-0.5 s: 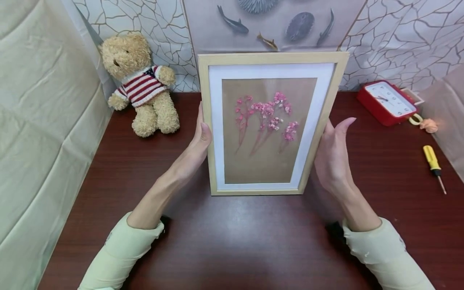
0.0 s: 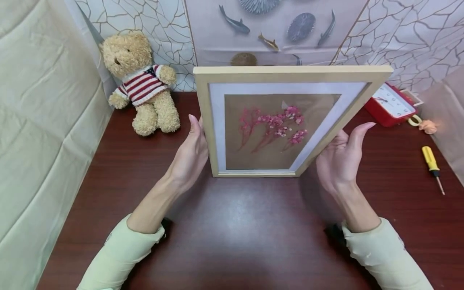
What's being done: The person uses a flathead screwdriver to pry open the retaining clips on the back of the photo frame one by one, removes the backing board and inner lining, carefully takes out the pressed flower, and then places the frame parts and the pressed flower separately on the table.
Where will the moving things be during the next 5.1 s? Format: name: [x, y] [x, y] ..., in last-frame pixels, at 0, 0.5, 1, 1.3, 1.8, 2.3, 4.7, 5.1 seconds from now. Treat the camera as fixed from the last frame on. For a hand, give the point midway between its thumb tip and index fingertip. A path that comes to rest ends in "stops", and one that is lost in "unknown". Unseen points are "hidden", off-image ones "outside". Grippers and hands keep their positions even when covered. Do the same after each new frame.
wooden photo frame: [272, 129] [280, 157] [273, 192] [265, 185] [262, 174] [253, 173] stops
yellow-handled screwdriver: [433, 168] [433, 168] [433, 168] [433, 168] [433, 168] [433, 168] [410, 150] [371, 132]
left hand: [203, 112] [207, 127] [209, 145] [212, 141] [216, 134] [213, 138] [224, 129] [223, 128]
right hand: [347, 120] [341, 120] [326, 127] [314, 124] [308, 121] [291, 124] [404, 146] [366, 130]

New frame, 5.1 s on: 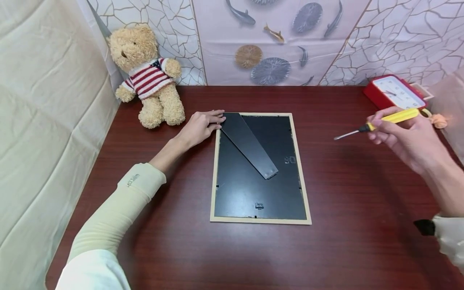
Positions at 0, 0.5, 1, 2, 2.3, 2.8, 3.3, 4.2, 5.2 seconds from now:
yellow-handled screwdriver: [378, 123] [305, 132] [275, 120] [242, 121] [242, 120] [237, 120] [233, 113] [227, 108] [254, 181]
left hand: [228, 123] [231, 130] [231, 131] [228, 133] [228, 133] [227, 132] [228, 133] [228, 133] [224, 176]
right hand: [374, 122] [305, 132] [276, 121] [247, 122] [246, 122] [240, 124] [234, 120] [230, 117] [257, 183]

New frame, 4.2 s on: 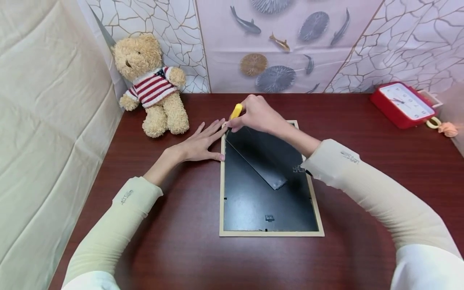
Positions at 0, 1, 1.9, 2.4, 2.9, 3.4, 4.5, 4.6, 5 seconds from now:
wooden photo frame: [268, 175] [268, 175] [268, 175] [268, 175] [268, 175] [268, 175] [264, 166] [266, 164] [272, 156]
yellow-handled screwdriver: [233, 118] [262, 194] [249, 194] [241, 188] [231, 184] [282, 129] [337, 131] [341, 135] [357, 153]
left hand: [233, 141] [229, 186] unknown
right hand: [236, 125] [263, 194] [250, 194] [240, 191] [232, 194] [272, 132] [323, 136] [327, 140] [342, 159]

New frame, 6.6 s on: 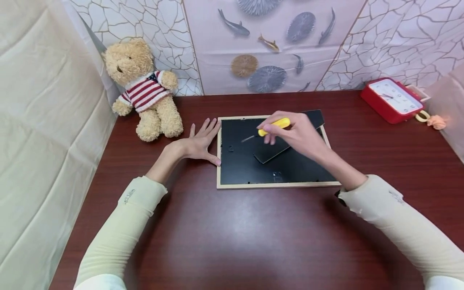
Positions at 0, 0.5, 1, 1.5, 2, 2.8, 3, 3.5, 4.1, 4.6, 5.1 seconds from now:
yellow-handled screwdriver: [266, 130] [242, 138] [242, 137] [237, 134] [240, 134] [237, 133] [233, 131] [223, 129] [328, 100] [331, 112] [344, 132]
right hand: [265, 129] [243, 138] [243, 137] [236, 138] [239, 137] [235, 137] [231, 136] [226, 136] [315, 104] [324, 117] [335, 139]

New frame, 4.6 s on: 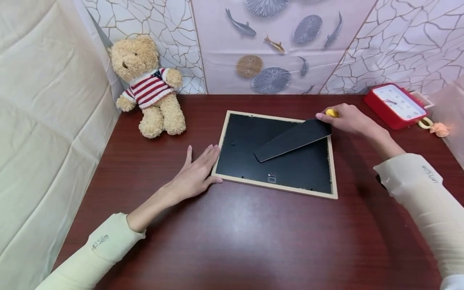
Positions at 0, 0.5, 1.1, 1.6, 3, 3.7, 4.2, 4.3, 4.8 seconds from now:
yellow-handled screwdriver: [334, 115] [347, 136] [346, 172] [356, 175] [262, 125] [256, 117] [256, 119] [255, 118] [245, 116]
left hand: [226, 163] [213, 150] [236, 141] [241, 137] [246, 136] stops
right hand: [328, 120] [338, 142] [336, 181] [336, 175] [264, 127] [256, 122] [255, 124] [253, 123] [245, 123]

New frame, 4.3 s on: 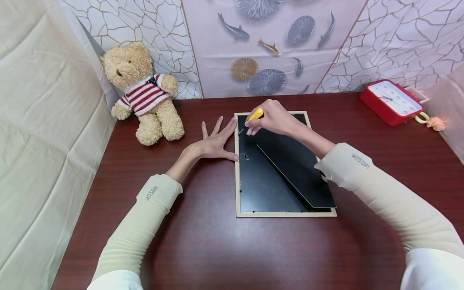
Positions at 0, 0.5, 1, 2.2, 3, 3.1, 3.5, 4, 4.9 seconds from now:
yellow-handled screwdriver: [252, 120] [242, 119] [266, 117] [265, 185] [248, 179] [246, 179] [267, 149] [316, 112] [340, 129]
left hand: [243, 138] [243, 138] [244, 142] [244, 180] [243, 180] [243, 179] [245, 183] [246, 194] [219, 166]
right hand: [250, 125] [241, 126] [264, 123] [267, 187] [248, 188] [248, 189] [270, 149] [298, 112] [336, 132]

